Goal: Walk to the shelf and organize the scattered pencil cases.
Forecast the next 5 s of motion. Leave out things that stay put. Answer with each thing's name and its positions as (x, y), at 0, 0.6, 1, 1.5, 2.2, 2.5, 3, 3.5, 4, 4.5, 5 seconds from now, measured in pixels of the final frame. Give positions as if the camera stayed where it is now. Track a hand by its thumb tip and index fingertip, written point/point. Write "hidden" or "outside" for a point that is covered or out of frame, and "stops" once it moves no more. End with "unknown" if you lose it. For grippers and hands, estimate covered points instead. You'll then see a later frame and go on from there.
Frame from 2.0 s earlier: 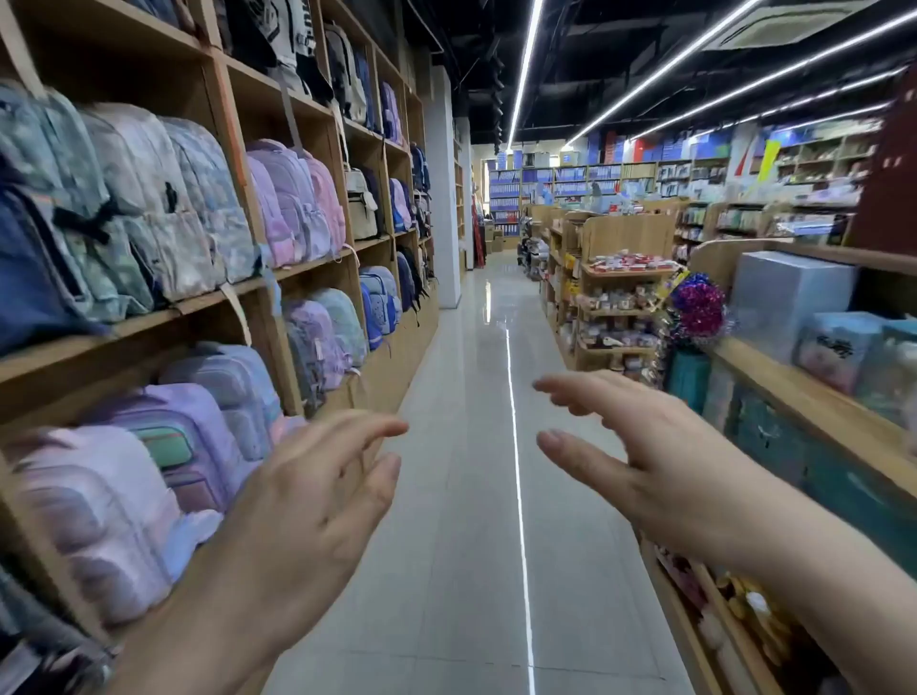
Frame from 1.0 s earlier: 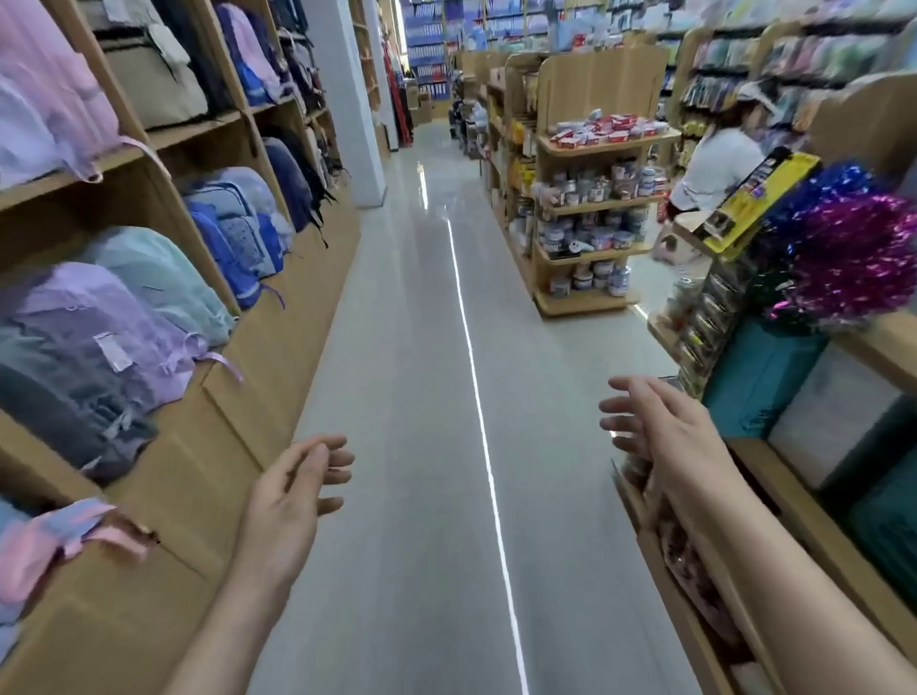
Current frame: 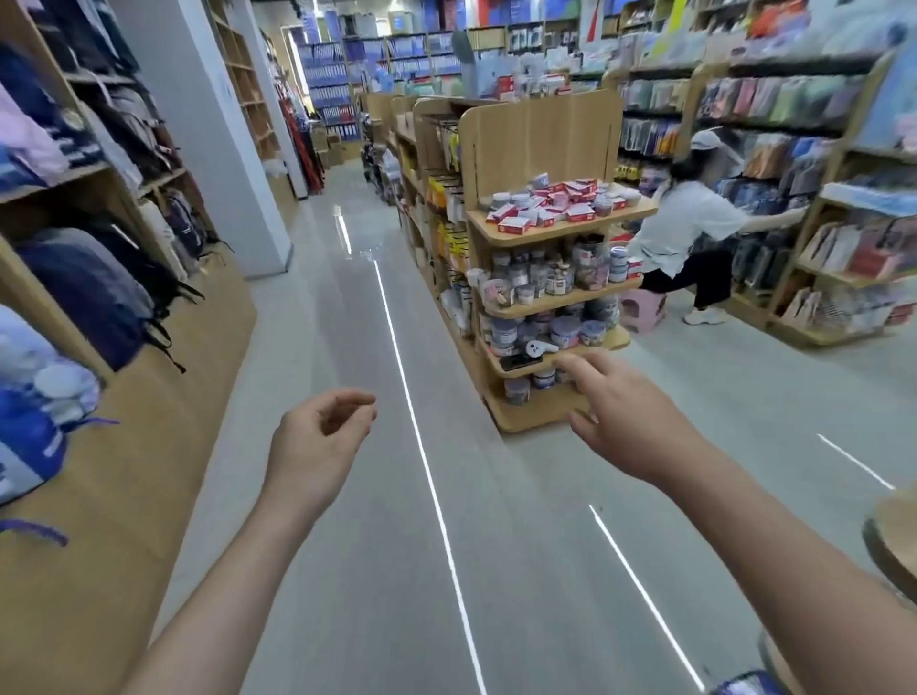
left hand: (368, 411)/(377, 403) (446, 223)/(450, 219) (502, 204)/(501, 204) (552, 204)/(546, 197) (598, 185)/(583, 180) (595, 187)/(583, 183) (598, 185)/(587, 177) (588, 182)/(584, 175) (558, 200)/(549, 186) (550, 190)/(540, 184) (539, 213)/(537, 199)
right hand: (567, 411)/(552, 356) (514, 240)/(524, 222) (543, 194)/(551, 176) (560, 200)/(560, 183) (602, 177)/(596, 173) (592, 184)/(581, 172) (592, 181)/(580, 166) (591, 175)/(584, 175) (572, 172)/(563, 170) (565, 190)/(555, 188) (572, 177)/(564, 174)

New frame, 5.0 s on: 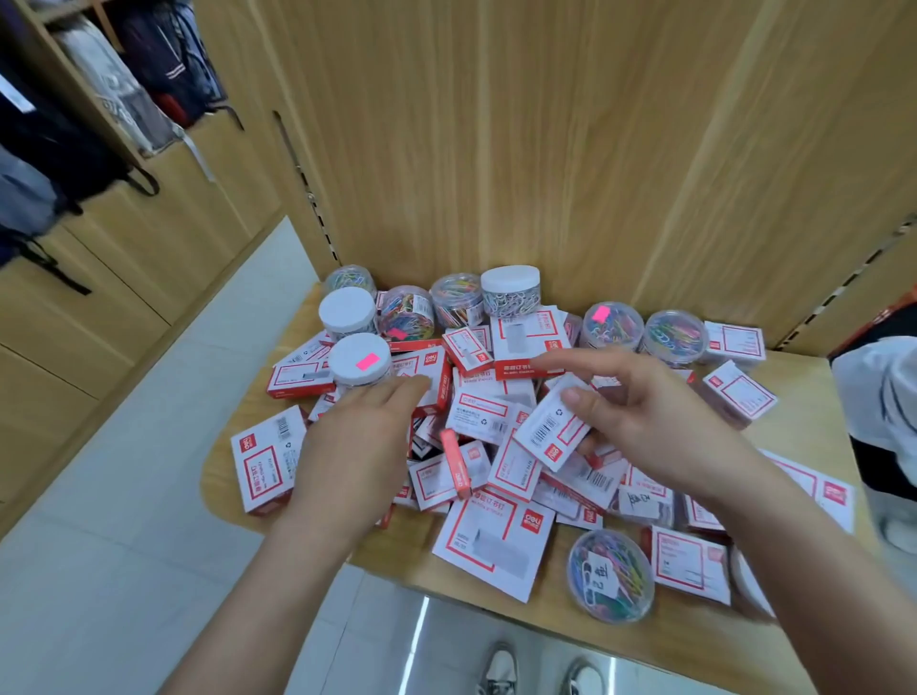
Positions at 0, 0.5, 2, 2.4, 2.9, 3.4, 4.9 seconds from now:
small red and white staple box: (556, 421) (531, 391) (619, 373) (612, 378) (566, 454) (514, 438) (600, 430)
small red and white staple box: hidden (478, 380) (556, 383) (524, 363) (549, 430) (522, 415) (599, 413)
left hand: (383, 453)/(419, 390) (449, 375)/(455, 333) (537, 362)/(582, 356) (534, 377)/(556, 318) (555, 472)/(586, 383) (466, 460)/(477, 359) (529, 488)/(508, 431)
right hand: (561, 389)/(529, 367) (544, 388)/(528, 355) (568, 407)/(568, 323) (601, 343)/(574, 307) (535, 393)/(505, 339) (494, 403)/(456, 361) (591, 400)/(570, 392)

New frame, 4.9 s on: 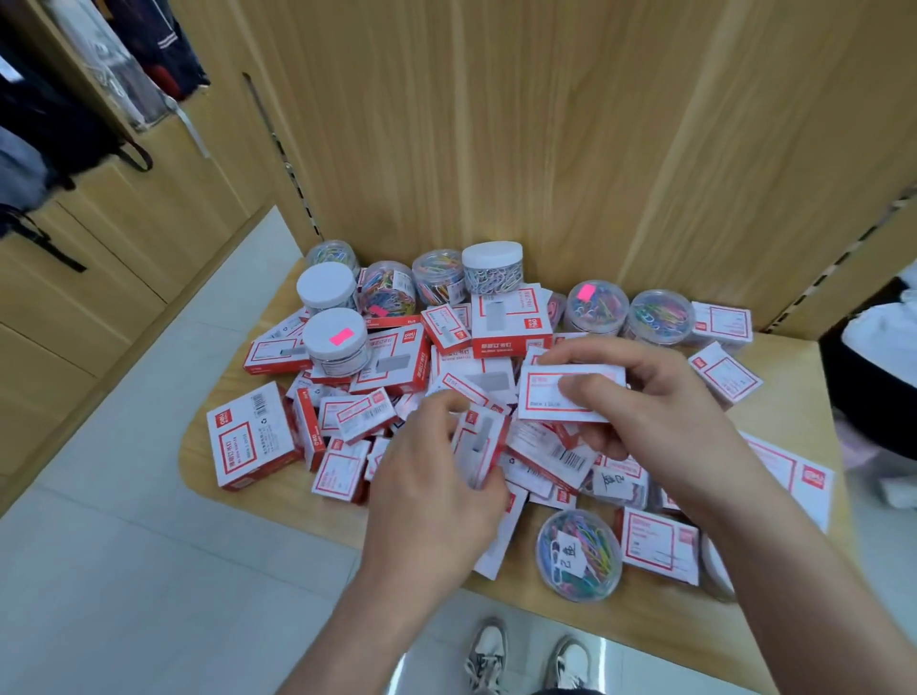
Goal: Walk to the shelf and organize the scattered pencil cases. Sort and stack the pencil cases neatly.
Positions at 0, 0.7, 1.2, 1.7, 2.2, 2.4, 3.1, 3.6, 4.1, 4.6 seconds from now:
large red and white staple box: (252, 434) (252, 434) (252, 434) hidden hidden hidden hidden (214, 357) (253, 384) (246, 385)
small red and white staple box: (570, 408) (593, 400) (552, 416) (323, 425) (122, 432) (121, 419) (185, 431) (248, 405) hidden hidden
small red and white staple box: (570, 391) (573, 411) (522, 426) (306, 439) (116, 451) (116, 434) (175, 445) (237, 420) hidden hidden
small red and white staple box: (477, 444) (416, 457) (367, 452) (242, 454) (142, 483) (141, 463) (191, 470) (251, 442) (255, 458) (258, 475)
small red and white staple box: hidden hidden hidden hidden (124, 465) (123, 446) (176, 458) (237, 431) hidden hidden
left hand: (500, 466)/(477, 408) (413, 476)/(409, 424) (349, 482)/(354, 429) (214, 481)/(234, 415) (112, 520)/(128, 414) (136, 491)/(116, 406) (173, 477)/(179, 422) (207, 457)/(246, 377) (267, 435)/(264, 399) (231, 412)/(251, 379)
right hand: (563, 378)/(540, 369) (578, 398)/(562, 364) (530, 407)/(517, 391) (194, 446)/(213, 426) (76, 504)/(106, 406) (77, 488)/(113, 389) (205, 474)/(196, 397) (230, 342)/(263, 287) (278, 379)/(282, 330) (276, 385)/(293, 350)

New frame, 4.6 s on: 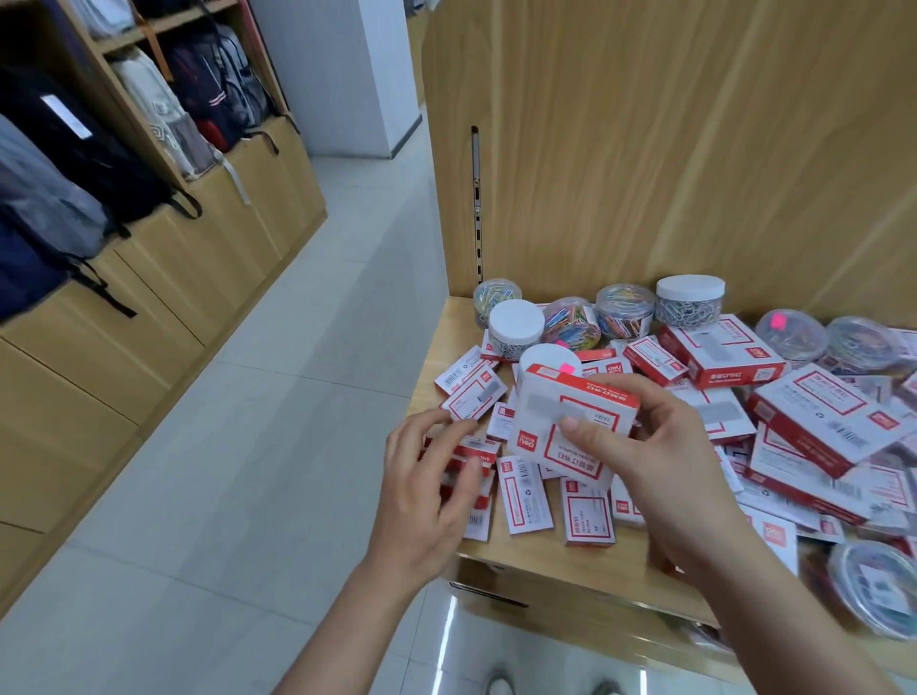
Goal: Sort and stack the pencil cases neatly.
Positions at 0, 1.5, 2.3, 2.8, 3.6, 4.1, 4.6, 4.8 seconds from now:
large red and white staple box: (573, 423) (448, 294) (462, 284) (473, 281) stops
large red and white staple box: (828, 416) (828, 416) (828, 416) (828, 416) (810, 414) (798, 413) (875, 376) (804, 385)
small red and white staple box: (476, 519) (446, 520) stops
left hand: (473, 453)/(473, 419) (431, 294)/(416, 270) (453, 295)/(448, 257) (454, 294)/(461, 271) (540, 318)/(552, 319) (650, 420)/(647, 347) outside/(862, 330) (841, 361)/(818, 322)
right hand: (561, 422)/(574, 387) (493, 313)/(497, 291) (495, 292)/(497, 271) (494, 290)/(490, 250) (719, 394)/(720, 355) (801, 434)/(851, 355) (908, 433)/outside outside/(908, 311)

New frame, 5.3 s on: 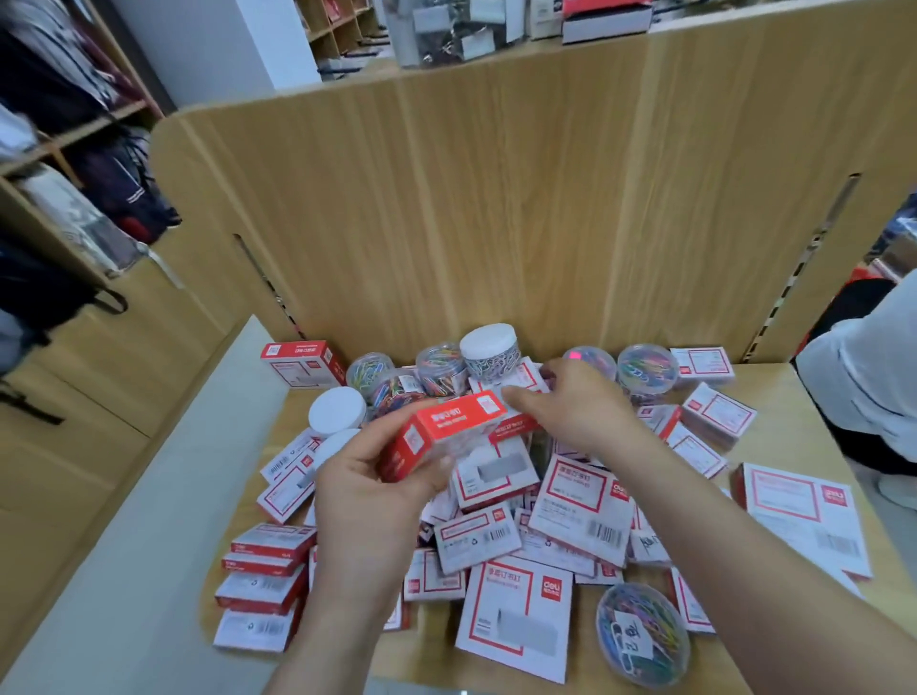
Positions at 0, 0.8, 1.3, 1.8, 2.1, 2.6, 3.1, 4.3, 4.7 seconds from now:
large red and white staple box: (444, 433) (497, 477) (507, 453) (545, 440) (558, 444) (557, 439) (512, 425) (255, 391) (266, 384)
large red and white staple box: (519, 394) (593, 436) (585, 429) (606, 441) (615, 436) (612, 430) (537, 412) (259, 370) (273, 365)
large red and white staple box: (414, 464) (414, 464) (414, 464) (414, 464) (419, 457) (428, 412) (487, 447) (252, 417) (263, 410)
left hand: (453, 460)/(442, 407) (514, 531)/(505, 403) (562, 489)/(465, 381) (507, 497)/(460, 371) (427, 501)/(421, 420) (469, 412)/(426, 348) (479, 366)/(494, 405) (263, 440)/(249, 369) (280, 432)/(269, 351)
right hand: (502, 385)/(529, 394) (604, 427)/(629, 406) (593, 448)/(593, 375) (560, 429)/(589, 399) (572, 432)/(597, 401) (566, 428)/(584, 393) (507, 434)/(511, 383) (286, 434)/(306, 406) (259, 385)/(287, 358)

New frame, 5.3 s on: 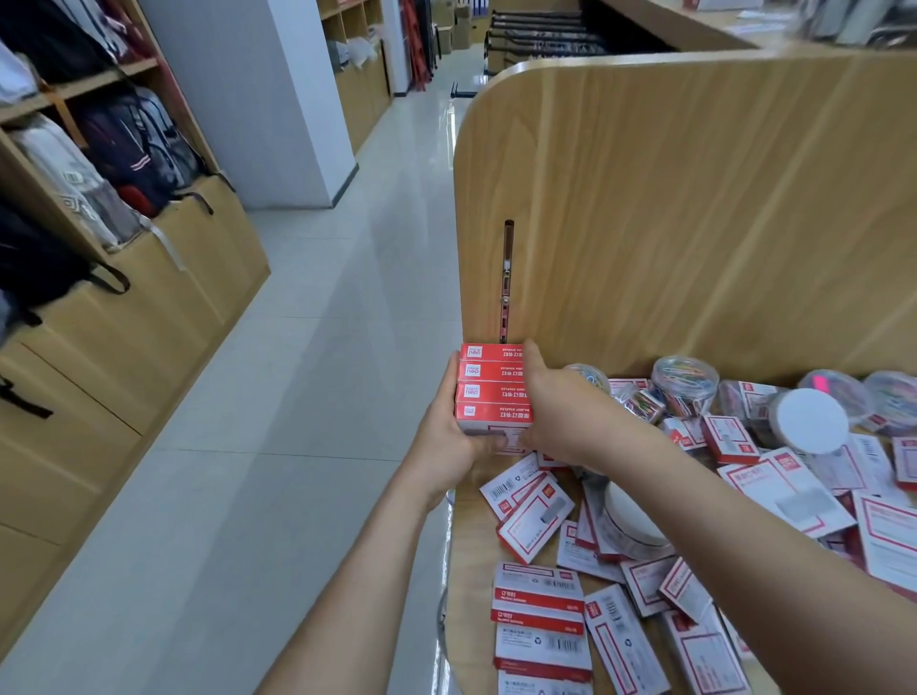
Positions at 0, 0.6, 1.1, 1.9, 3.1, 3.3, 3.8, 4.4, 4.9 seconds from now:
small red and white staple box: (536, 519) (536, 519) (546, 507) (538, 514) (537, 450) (512, 432) (539, 418) (506, 412) (503, 411)
small red and white staple box: (513, 484) (513, 484) (531, 473) (519, 479) (577, 448) (555, 427) (613, 444) (542, 441) (568, 474)
small red and white staple box: hidden hidden (572, 436) (656, 411) (628, 466) (629, 460) (650, 483) (637, 476) (621, 520)
left hand: (520, 447)/(484, 354) (523, 448)/(470, 364) (564, 521)/(536, 469) (554, 510)/(517, 455) (572, 494)/(566, 428) (552, 486)/(547, 420) (586, 455)/(577, 405) (554, 421)/(542, 438) (550, 448)/(522, 395)
right hand: (513, 424)/(526, 327) (532, 445)/(555, 374) (563, 435)/(588, 427) (650, 412)/(637, 379) (598, 502)/(603, 439) (622, 500)/(614, 432) (630, 495)/(617, 421) (611, 496)/(615, 388) (591, 463)/(577, 483)

